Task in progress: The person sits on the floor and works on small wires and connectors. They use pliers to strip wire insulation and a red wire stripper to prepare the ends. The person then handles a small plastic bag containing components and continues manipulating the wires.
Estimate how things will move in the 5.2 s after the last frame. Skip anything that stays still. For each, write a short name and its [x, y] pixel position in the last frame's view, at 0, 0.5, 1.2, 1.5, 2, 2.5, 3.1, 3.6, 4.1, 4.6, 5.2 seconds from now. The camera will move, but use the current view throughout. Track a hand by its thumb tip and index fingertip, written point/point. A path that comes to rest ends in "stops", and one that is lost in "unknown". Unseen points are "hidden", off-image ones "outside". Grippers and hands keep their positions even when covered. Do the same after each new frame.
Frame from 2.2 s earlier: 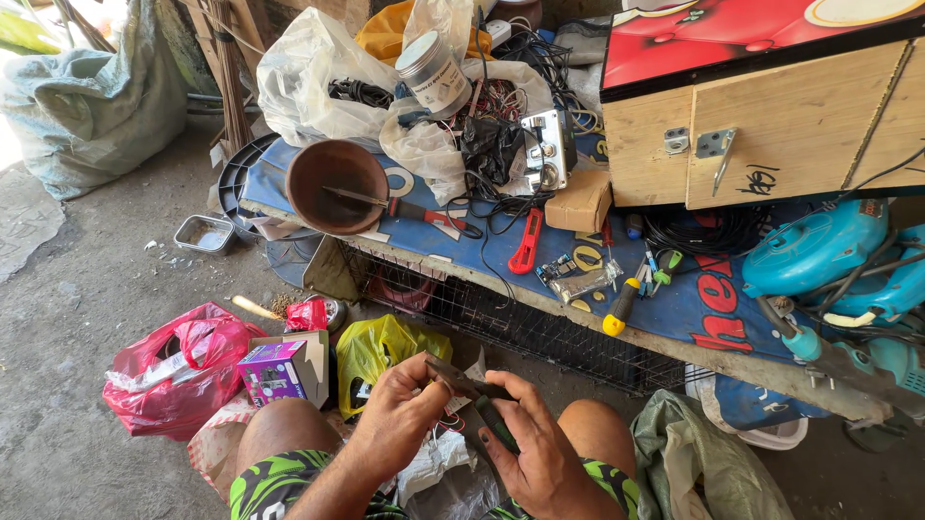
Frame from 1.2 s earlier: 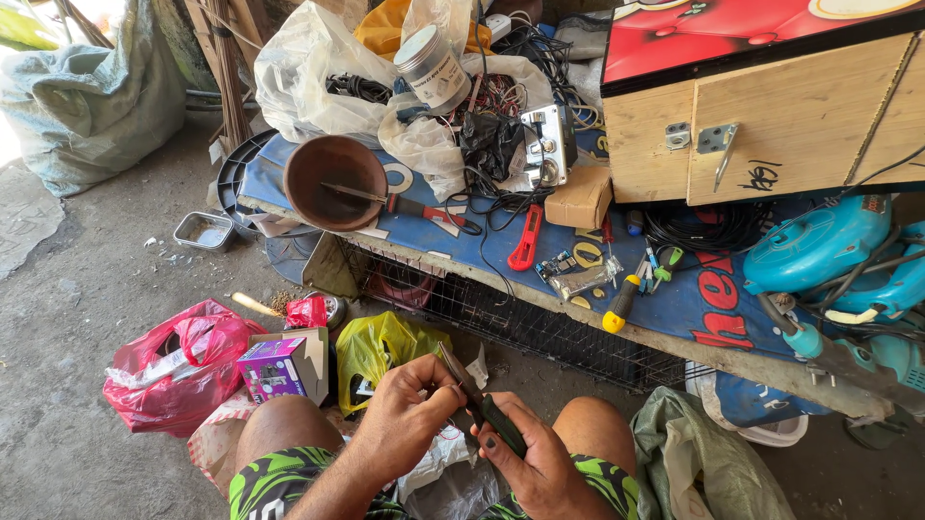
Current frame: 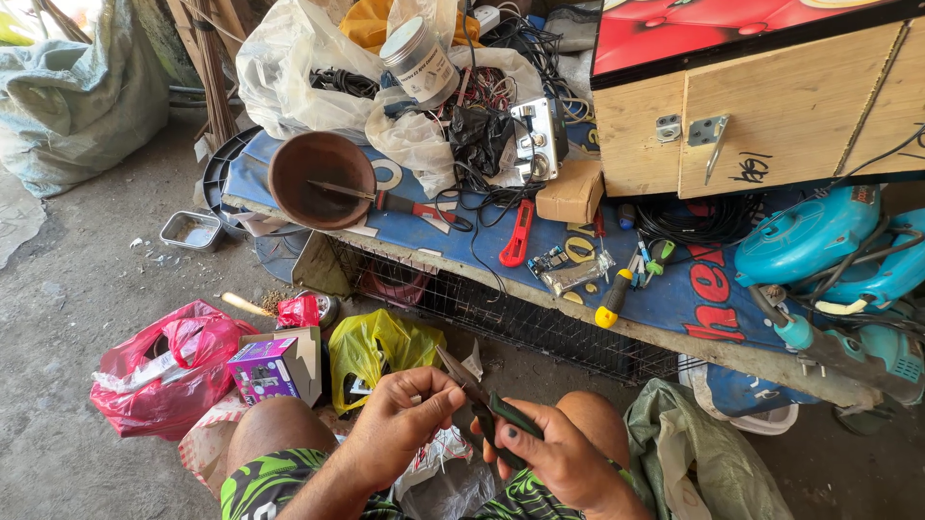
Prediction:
dark green-handled pliers: [486, 406] [639, 325] [709, 298] stops
red and white wire harness: [431, 445] [417, 453] [429, 450] [429, 444] [460, 410] [461, 450] [453, 425] [457, 453] [438, 406] [386, 400] [381, 393]
left hand: [458, 394]/[458, 408] [452, 392]/[455, 406] [439, 367]/[455, 377] [447, 373]/[463, 379] [461, 406]/[464, 409] [464, 423]/[462, 433] [447, 419]/[447, 427] [446, 422]/[446, 433] [426, 421]/[427, 428] [378, 375]/[390, 374] [364, 370]/[378, 370]
right hand: [507, 426]/[488, 434] [634, 347]/[620, 347] [497, 398]/[487, 394] [454, 404]/[445, 412] [476, 398]/[466, 395] [482, 414]/[474, 419] [538, 362]/[529, 360] [469, 424]/[461, 424] [616, 344]/[615, 326] [749, 274]/[732, 259] [628, 234]/[618, 225]

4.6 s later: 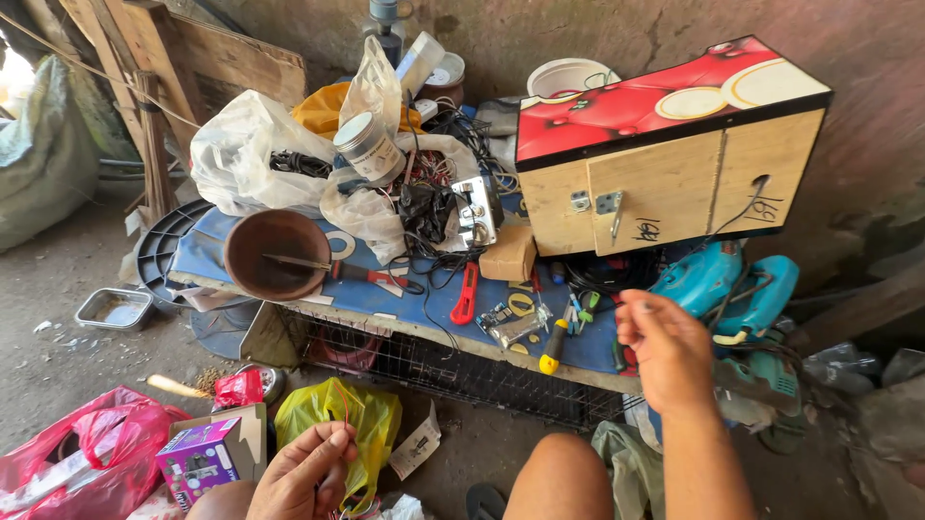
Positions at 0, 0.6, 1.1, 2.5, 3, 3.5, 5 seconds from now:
red and white wire harness: [344, 462] [338, 457] [333, 470] [345, 447] [344, 458] [319, 469] [415, 425]
small brown cardboard box: [507, 251] [507, 251] [507, 251] [493, 255] [486, 201] [424, 197] [424, 197]
small clear zip bag of components: hidden hidden hidden hidden hidden [503, 261] [480, 303]
left hand: [335, 437]/[348, 434] [320, 436]/[334, 434] [319, 437]/[331, 436] [337, 454]/[342, 446] [332, 458]/[336, 450] [316, 460]/[315, 452] [438, 322]/[439, 314]
right hand: [644, 305]/[631, 294] [552, 280]/[544, 273] [573, 306]/[569, 295] [487, 290]/[496, 248] [481, 246]/[489, 220] [497, 272]/[506, 255] [482, 343]/[481, 326]

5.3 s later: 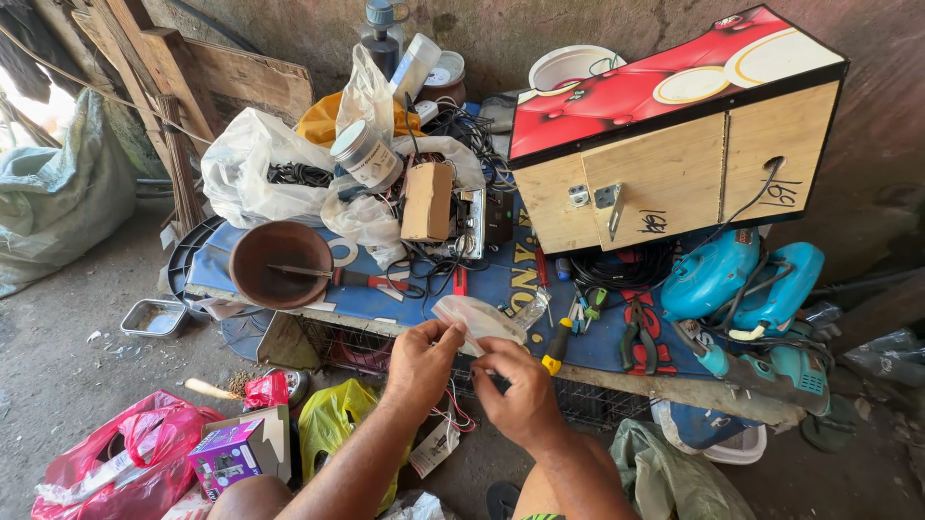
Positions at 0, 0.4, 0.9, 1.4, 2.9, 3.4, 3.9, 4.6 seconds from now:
red and white wire harness: [449, 412] [424, 426] [432, 420] [424, 438] [426, 413] [434, 422] stops
left hand: [463, 325]/[462, 337] [468, 325]/[464, 336] [465, 336]/[462, 343] [464, 348]/[460, 347] [467, 338]/[463, 334] [465, 340]/[464, 339] [466, 338]/[464, 338] [475, 343]/[474, 342]
right hand: [480, 370]/[477, 361] [473, 341]/[467, 335] [471, 347]/[466, 347] [475, 342]/[468, 341] [477, 332]/[468, 335] [476, 335]/[468, 338] [477, 342]/[473, 344] [482, 343]/[479, 348]

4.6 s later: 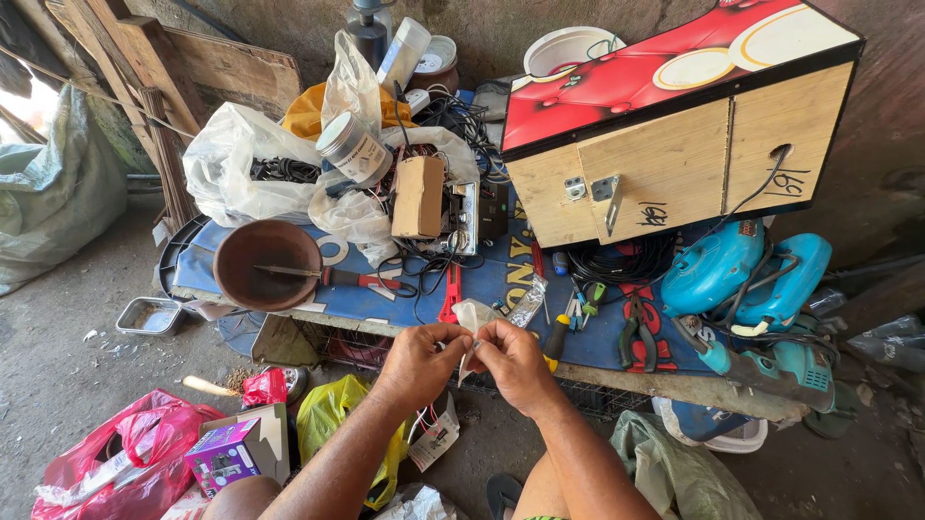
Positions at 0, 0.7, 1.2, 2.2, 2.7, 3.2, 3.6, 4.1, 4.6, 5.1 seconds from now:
red and white wire harness: [426, 417] [430, 423] [430, 420] [399, 370] [415, 381] [435, 393] [445, 407] [451, 403] [446, 395] [441, 387]
small clear zip bag of components: [476, 319] [476, 320] [475, 320] [397, 323] [415, 321] [435, 320] [482, 315] [480, 300] [502, 306] [527, 295]
left hand: [468, 342]/[468, 341] [470, 347]/[469, 342] [471, 344]/[471, 340] [377, 305]/[374, 306] unknown
right hand: [476, 341]/[473, 347] [477, 348]/[476, 352] [477, 346]/[475, 350] outside outside unknown

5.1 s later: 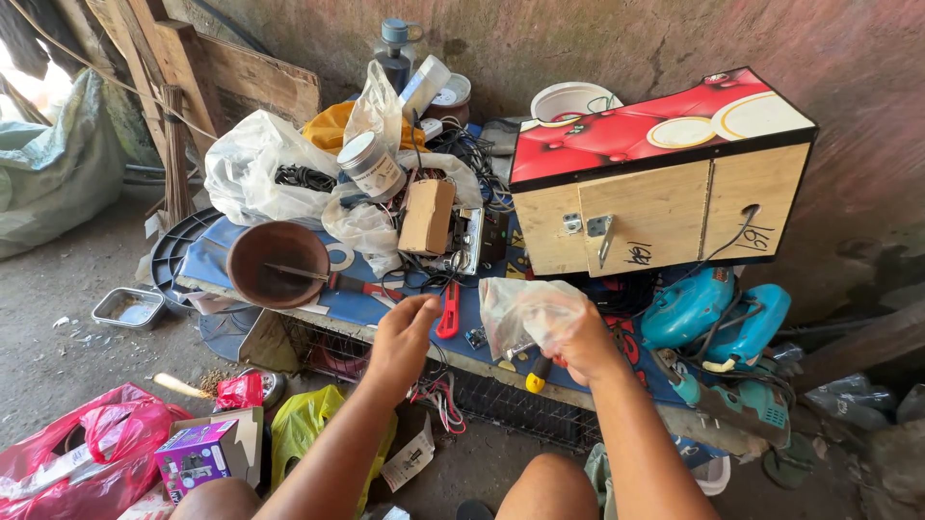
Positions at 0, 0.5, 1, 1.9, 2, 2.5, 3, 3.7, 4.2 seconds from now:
red and white wire harness: [438, 397] [385, 462] [417, 424] [393, 439] [394, 441] [413, 451] [388, 449] [406, 446] [392, 471]
small clear zip bag of components: [526, 316] [489, 349] [474, 353] [535, 303] [511, 315] [494, 345] [492, 349] stops
orange lighter: hidden hidden hidden [550, 348] [528, 363] hidden hidden hidden hidden
left hand: [437, 303]/[442, 301] [448, 351]/[453, 349] [438, 351]/[440, 347] [416, 347]/[423, 342] [433, 349]/[438, 345] [455, 365]/[455, 355] [420, 334]/[458, 372] [443, 346]/[461, 370] [444, 377]/[455, 366]
right hand: [531, 315]/[524, 309] [497, 346]/[485, 336] [475, 360]/[468, 343] [549, 298]/[544, 288] [531, 313]/[524, 304] [500, 357]/[493, 331] [515, 346]/[500, 336] [497, 366]/[486, 350] [508, 351]/[497, 340]

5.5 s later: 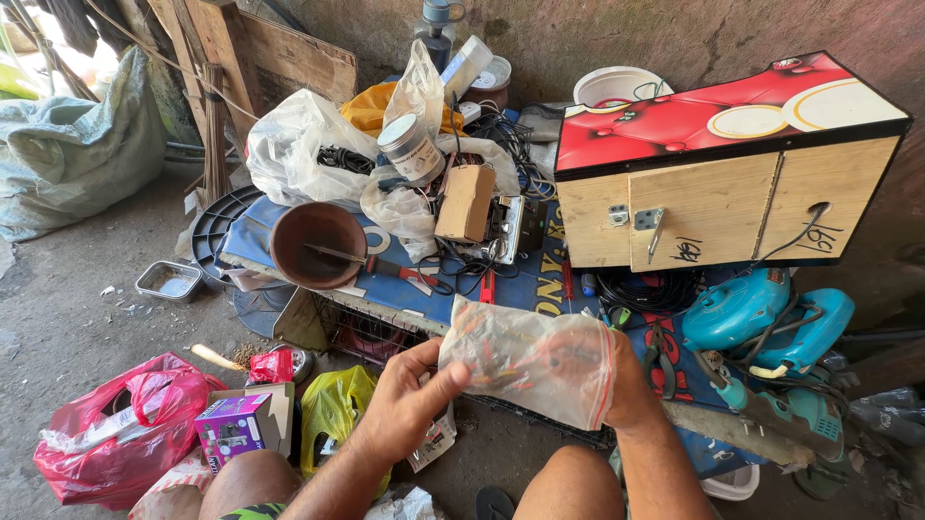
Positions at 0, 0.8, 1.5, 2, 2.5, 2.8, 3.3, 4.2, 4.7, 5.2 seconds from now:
red and white wire harness: [429, 436] [420, 444] [436, 432] [424, 432] [433, 451] [462, 432] [440, 459] [469, 418] [468, 408] [405, 482]
small clear zip bag of components: [526, 360] [521, 365] [539, 339] [564, 312] [562, 314] [562, 314] [562, 314] [546, 302] [582, 302] [460, 394]
thin green heat-shrink tube: hidden hidden hidden hidden [616, 352] [583, 362] [616, 348] hidden hidden hidden
left hand: [467, 366]/[479, 359] [461, 352]/[476, 345] [472, 321]/[489, 326] [441, 349]/[458, 343] [463, 367]/[472, 354] [470, 366]/[472, 355] [474, 354]/[485, 342] [486, 325]/[490, 329] [454, 328]/[457, 332] [411, 389]/[425, 375]
right hand: [552, 363]/[546, 349] [536, 380]/[537, 347] [561, 340]/[559, 322] [595, 321]/[599, 311] [616, 361]/[616, 350] [587, 373]/[581, 362] [620, 357]/[621, 355] [567, 317]/[570, 309] [583, 307]/[578, 306] [485, 408]/[469, 392]

